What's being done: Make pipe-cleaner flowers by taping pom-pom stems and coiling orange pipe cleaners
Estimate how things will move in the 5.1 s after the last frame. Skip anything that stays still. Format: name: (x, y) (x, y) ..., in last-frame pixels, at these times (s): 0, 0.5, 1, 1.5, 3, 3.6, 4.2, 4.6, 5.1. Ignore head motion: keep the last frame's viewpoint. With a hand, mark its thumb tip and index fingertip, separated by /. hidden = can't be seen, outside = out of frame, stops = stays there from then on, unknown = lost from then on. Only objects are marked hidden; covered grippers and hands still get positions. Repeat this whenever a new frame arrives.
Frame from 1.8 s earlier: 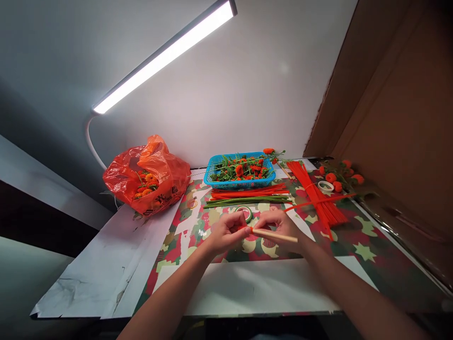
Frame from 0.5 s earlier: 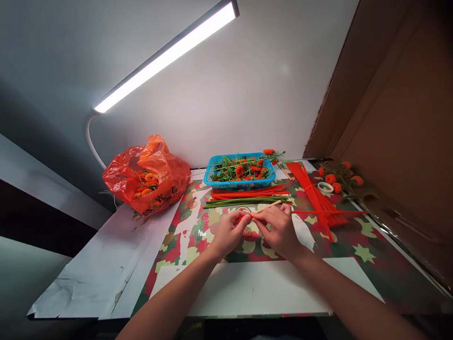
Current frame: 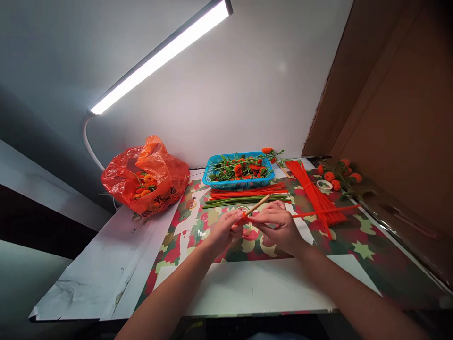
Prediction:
wooden stick: (253, 208) (254, 229) (259, 212) (257, 215) (259, 232) (254, 210) (255, 215) (260, 232) (258, 213)
orange pipe cleaner: (246, 215) (251, 227) (251, 215) (248, 218) (250, 229) (248, 212) (247, 216) (251, 229) (251, 214)
left hand: (245, 214)/(239, 224) (249, 228)/(241, 236) (246, 216)/(248, 216) (248, 217)/(248, 226) (250, 228)/(247, 235) (243, 212)/(239, 218) (246, 215)/(242, 223) (250, 229)/(240, 231) (248, 215)/(240, 222)
right hand: (253, 221)/(248, 222) (256, 220)/(262, 225) (254, 219)/(258, 226) (255, 221)/(256, 226) (252, 227)/(258, 232) (255, 216)/(250, 218) (253, 218)/(250, 220) (254, 224)/(257, 230) (255, 212)/(255, 219)

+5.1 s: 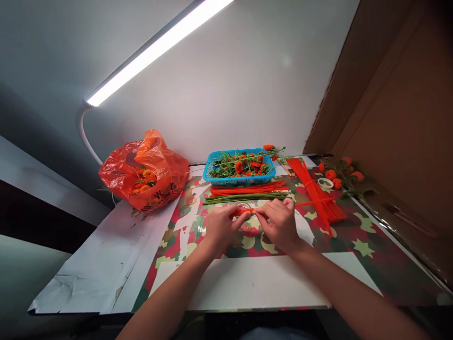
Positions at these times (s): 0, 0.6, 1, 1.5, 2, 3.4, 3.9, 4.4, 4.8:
left hand: (249, 212)/(240, 218) (251, 207)/(250, 218) (251, 209)/(248, 218) (253, 210)/(251, 220) (257, 216)/(250, 229) (256, 215)/(249, 231) (256, 214)/(248, 231) stops
right hand: (256, 209)/(256, 216) (254, 206)/(257, 210) (256, 207)/(252, 202) (256, 212)/(253, 210) (259, 218)/(264, 230) (256, 216)/(260, 219) (259, 218)/(264, 212) stops

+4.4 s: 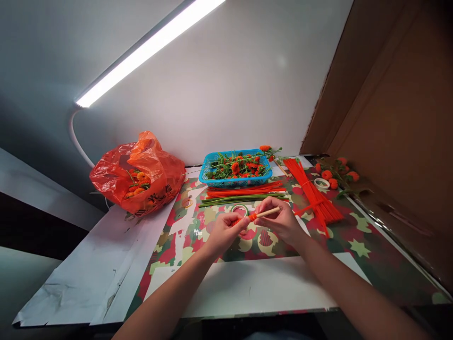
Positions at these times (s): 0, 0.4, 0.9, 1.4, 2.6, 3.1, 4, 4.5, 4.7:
left hand: (251, 218)/(245, 232) (249, 218)/(244, 232) (249, 219)/(243, 231) (249, 219)/(244, 231) (247, 218)/(241, 227) (246, 222)/(237, 225) (246, 219)/(241, 228) (245, 221)/(235, 227) (243, 213)/(235, 222)
right hand: (256, 223)/(262, 214) (256, 223)/(260, 215) (255, 222)/(260, 216) (255, 223)/(260, 216) (254, 222)/(256, 210) (253, 224)/(252, 221) (256, 220)/(257, 226) (253, 218)/(259, 226) (253, 213)/(252, 217)

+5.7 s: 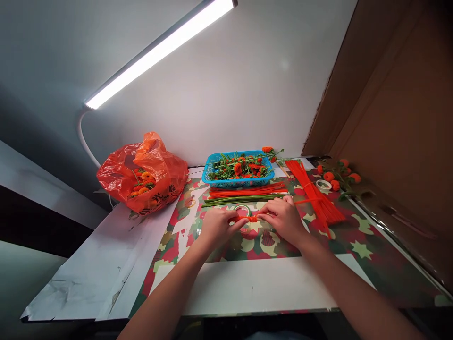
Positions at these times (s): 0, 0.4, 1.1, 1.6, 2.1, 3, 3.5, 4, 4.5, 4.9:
wooden stick: (258, 219) (258, 208) (260, 225) (259, 205) (261, 211) (259, 204) (261, 210) (259, 223) (261, 207) (263, 215)
orange pipe cleaner: (252, 219) (251, 209) (252, 224) (250, 208) (252, 212) (250, 207) (251, 210) (252, 221) (252, 209) (253, 215)
left hand: (245, 219)/(235, 227) (244, 210)/(233, 225) (246, 223)/(234, 229) (242, 210)/(232, 223) (244, 213)/(235, 225) (242, 209)/(231, 222) (242, 211)/(231, 223) (244, 220)/(230, 228) (245, 211)/(234, 225) (245, 215)/(234, 228)

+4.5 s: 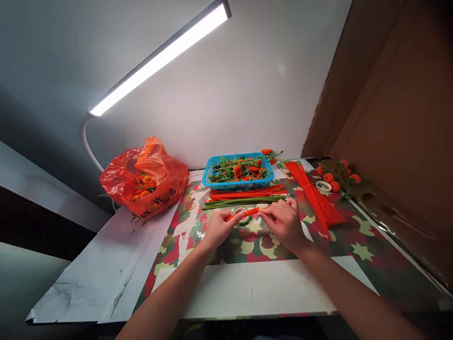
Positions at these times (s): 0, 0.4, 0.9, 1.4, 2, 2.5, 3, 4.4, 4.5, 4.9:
wooden stick: (260, 210) (262, 217) (260, 227) (258, 216) (260, 213) (259, 210) (257, 204) stops
orange pipe cleaner: (251, 212) (252, 217) (252, 225) (250, 217) (249, 214) (249, 212) (245, 207) (250, 206) stops
left hand: (245, 214)/(234, 227) (244, 218)/(233, 230) (244, 224)/(227, 232) (242, 216)/(227, 228) (239, 214)/(227, 226) (240, 214)/(226, 223) (236, 209)/(224, 223) (240, 210)/(228, 224) stops
right hand: (260, 212)/(261, 217) (259, 221)/(262, 228) (258, 219)/(266, 222) (263, 210)/(267, 217) (259, 212)/(264, 219) (264, 206)/(269, 215) (259, 213)/(260, 218) (261, 206)/(261, 204) stops

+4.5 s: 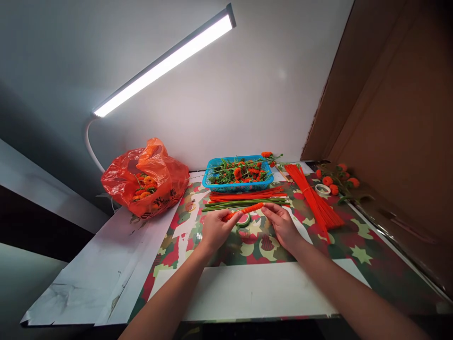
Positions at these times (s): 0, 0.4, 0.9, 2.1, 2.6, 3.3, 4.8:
wooden stick: (256, 206) (255, 207) (258, 211) (256, 212) (260, 228) (256, 212) (262, 236)
orange pipe cleaner: (251, 208) (251, 208) (249, 214) (246, 213) (249, 226) (250, 213) (250, 231)
left hand: (241, 212)/(228, 226) (241, 212)/(229, 226) (244, 215)/(234, 229) (242, 215)/(238, 223) (246, 226)/(241, 230) (246, 216)/(241, 223) (246, 232)/(236, 231)
right hand: (261, 208)/(261, 207) (262, 207)/(261, 205) (254, 214)/(253, 215) (254, 218)/(254, 223) (256, 228)/(258, 229) (259, 214)/(260, 221) (261, 232)/(262, 238)

